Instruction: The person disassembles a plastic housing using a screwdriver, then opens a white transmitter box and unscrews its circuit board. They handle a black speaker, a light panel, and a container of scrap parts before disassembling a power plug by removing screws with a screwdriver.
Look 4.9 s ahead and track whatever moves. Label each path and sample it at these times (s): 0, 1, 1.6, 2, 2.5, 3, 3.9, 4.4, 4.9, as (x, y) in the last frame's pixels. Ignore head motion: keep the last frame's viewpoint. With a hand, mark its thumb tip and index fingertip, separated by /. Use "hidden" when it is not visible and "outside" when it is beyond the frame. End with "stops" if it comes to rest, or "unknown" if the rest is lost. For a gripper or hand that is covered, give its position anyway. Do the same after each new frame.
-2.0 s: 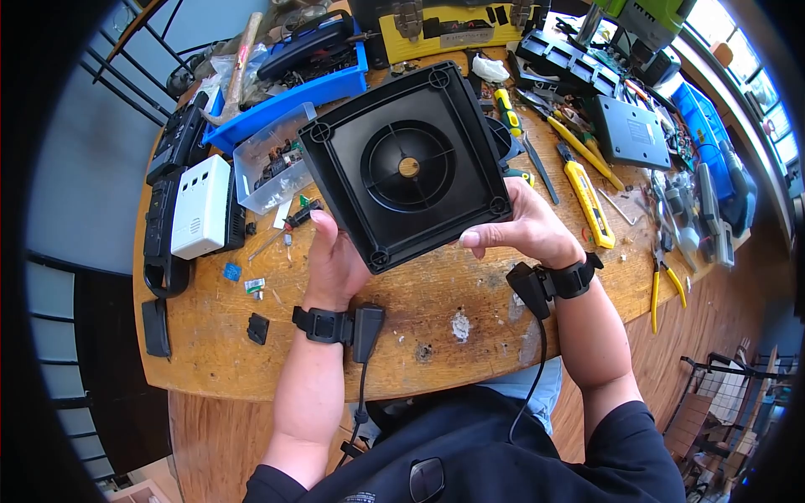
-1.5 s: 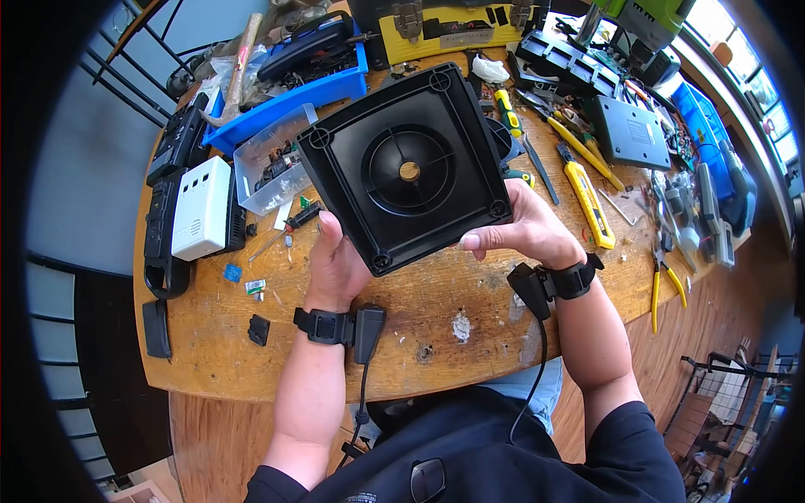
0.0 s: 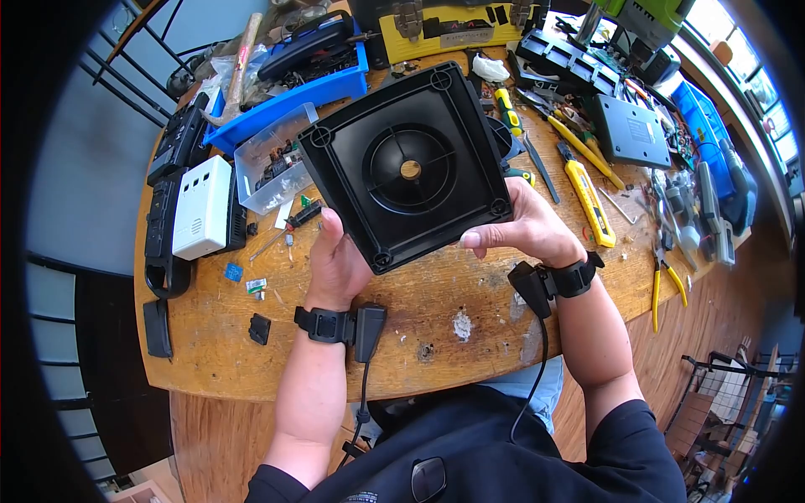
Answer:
right hand: (464, 244)/(459, 222) (464, 233)/(455, 218) (479, 189)/(457, 212) unknown

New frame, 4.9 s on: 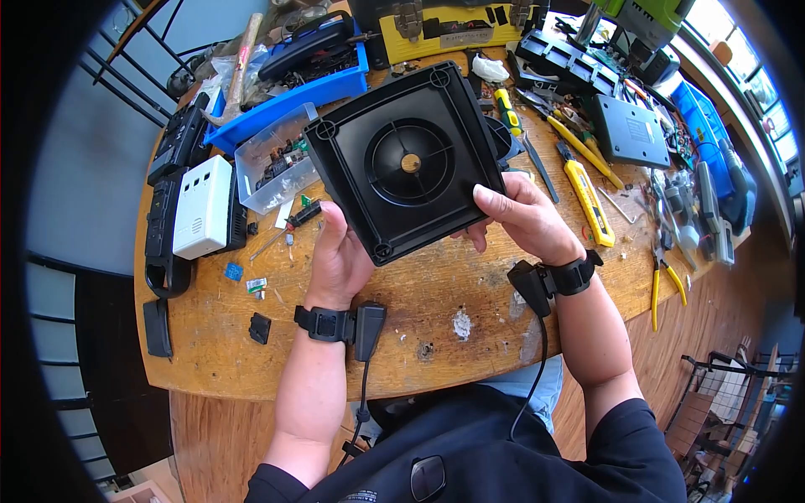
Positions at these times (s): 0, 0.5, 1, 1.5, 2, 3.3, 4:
black square plastic base: (407, 163) (426, 143) (448, 106) (365, 186) (354, 177) (384, 188) (391, 192)
black round ribbed plastic bracket: (497, 138) (497, 138) (497, 138) (497, 138) (483, 142) (492, 116) (403, 181)
right hand: (479, 190)/(457, 208) (501, 153)/(471, 175) (495, 155)/(481, 159) (433, 248)/(420, 183) (482, 178)/(489, 169) (515, 150)/(514, 136) (458, 227)/(445, 208)

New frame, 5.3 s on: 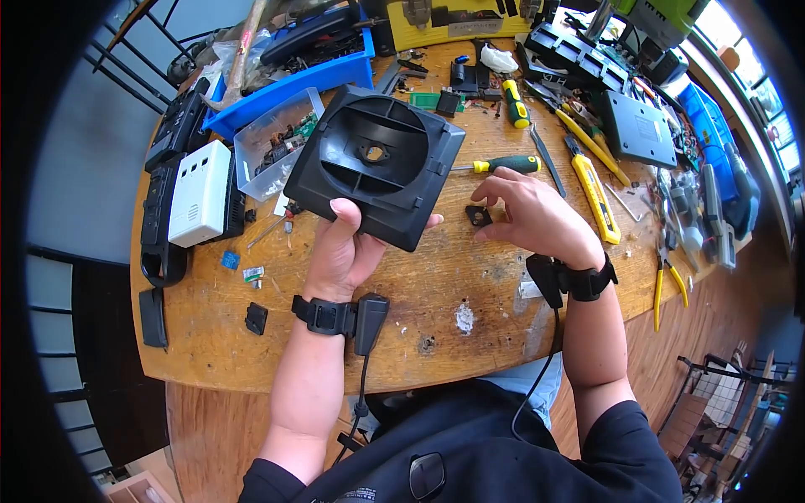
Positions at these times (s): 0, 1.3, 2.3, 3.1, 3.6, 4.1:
black square plastic base: (370, 174) (416, 198) (434, 268) (440, 276) stops
black round ribbed plastic bracket: (377, 150) (451, 199) (456, 281) (460, 289) (458, 290) (455, 286)
small black retainer plate with screws: (478, 215) (482, 188) (460, 280) (464, 289) (460, 294) (454, 292)
left hand: (335, 199)/(388, 153) (410, 239)/(431, 191) (401, 270)/(437, 230) (406, 264)/(445, 238) (403, 263)/(445, 233) (403, 259)/(442, 240)
right hand: (485, 232)/(486, 201) (500, 210)/(497, 175) (486, 293)/(474, 257) (492, 286)/(476, 259) (494, 290)/(479, 260) (483, 303)/(481, 285)

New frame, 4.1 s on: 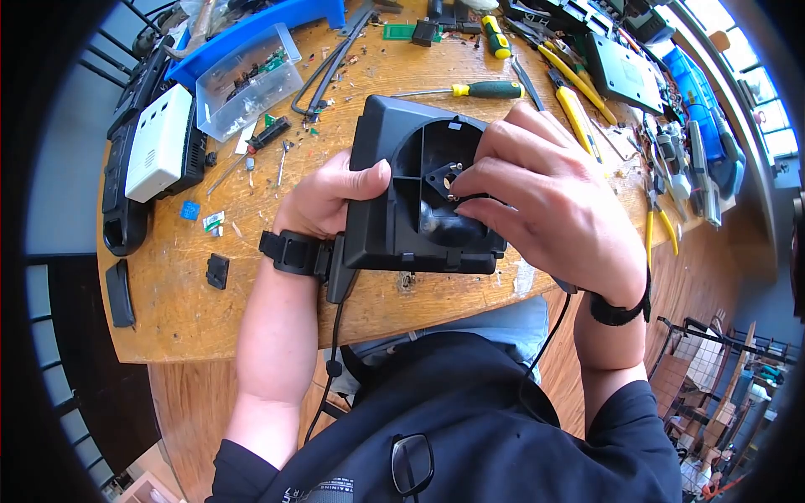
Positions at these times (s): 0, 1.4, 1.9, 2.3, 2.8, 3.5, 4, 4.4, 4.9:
black square plastic base: (418, 186) (395, 125) (373, 92) (371, 91) (374, 91) (395, 111) (368, 87) (344, 70) (316, 70)
black round ribbed plastic bracket: (443, 189) (394, 87) (367, 66) (357, 68) (363, 69) (388, 93) (367, 63) (354, 51) (350, 54)
small black retainer plate with screws: (447, 181) (391, 84) (367, 67) (353, 68) (357, 72) (384, 92) (366, 64) (353, 53) (346, 52)
long screwdriver with green and yellow handle: (463, 91) (463, 91) (463, 91) (463, 91) (463, 91) (472, 88) (480, 59) (519, 11) (478, 20)
left hand: (378, 163)/(422, 152) (313, 97)/(387, 84) (297, 87)/(351, 64) (289, 89)/(343, 64) (287, 93)/(343, 67) (306, 107)/(359, 82) (304, 86)/(350, 65) (313, 78)/(362, 60) (319, 85)/(351, 58)
right hand: (477, 212)/(475, 187) (540, 72)/(548, 66) (564, 60)/(571, 65) (568, 51)/(576, 66) (554, 54)/(561, 67) (517, 104)/(518, 80) (519, 69)/(523, 59) (587, 25)/(577, 12) (576, 31)/(564, 9)

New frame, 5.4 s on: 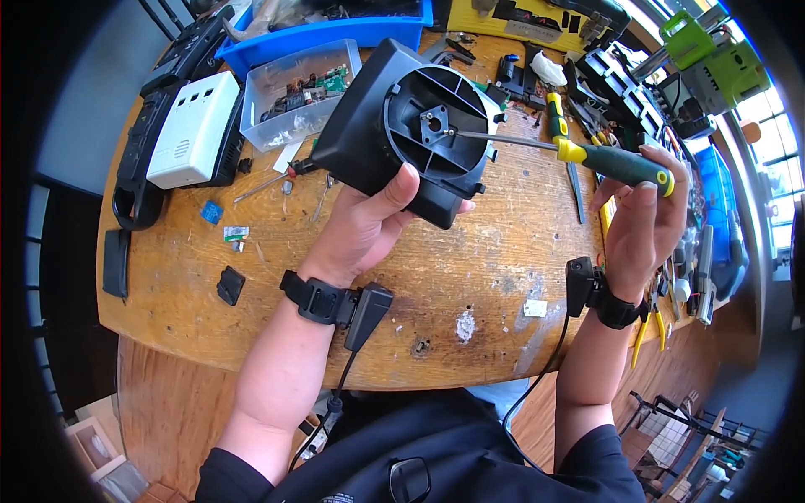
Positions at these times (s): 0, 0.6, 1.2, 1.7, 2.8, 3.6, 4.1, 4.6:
black round ribbed plastic bracket: (438, 126) (442, 127) (442, 126) (444, 128) (443, 131) (451, 140) stops
long screwdriver with green and yellow handle: (571, 151) (570, 151) (542, 166) (547, 169) (562, 161) (573, 168) (575, 169) (583, 170)
left hand: (413, 169)/(432, 128) (414, 171)/(434, 131) (426, 175)/(431, 131) (417, 174)/(419, 132) (411, 176)/(408, 127) (416, 185)/(415, 129) stops
right hand: (648, 182)/(646, 149) (642, 182)/(641, 149) (597, 222)/(655, 178) (602, 232)/(648, 177) (611, 200)/(633, 165) (620, 186)/(631, 165) (624, 183)/(634, 166) (626, 188)/(638, 169)

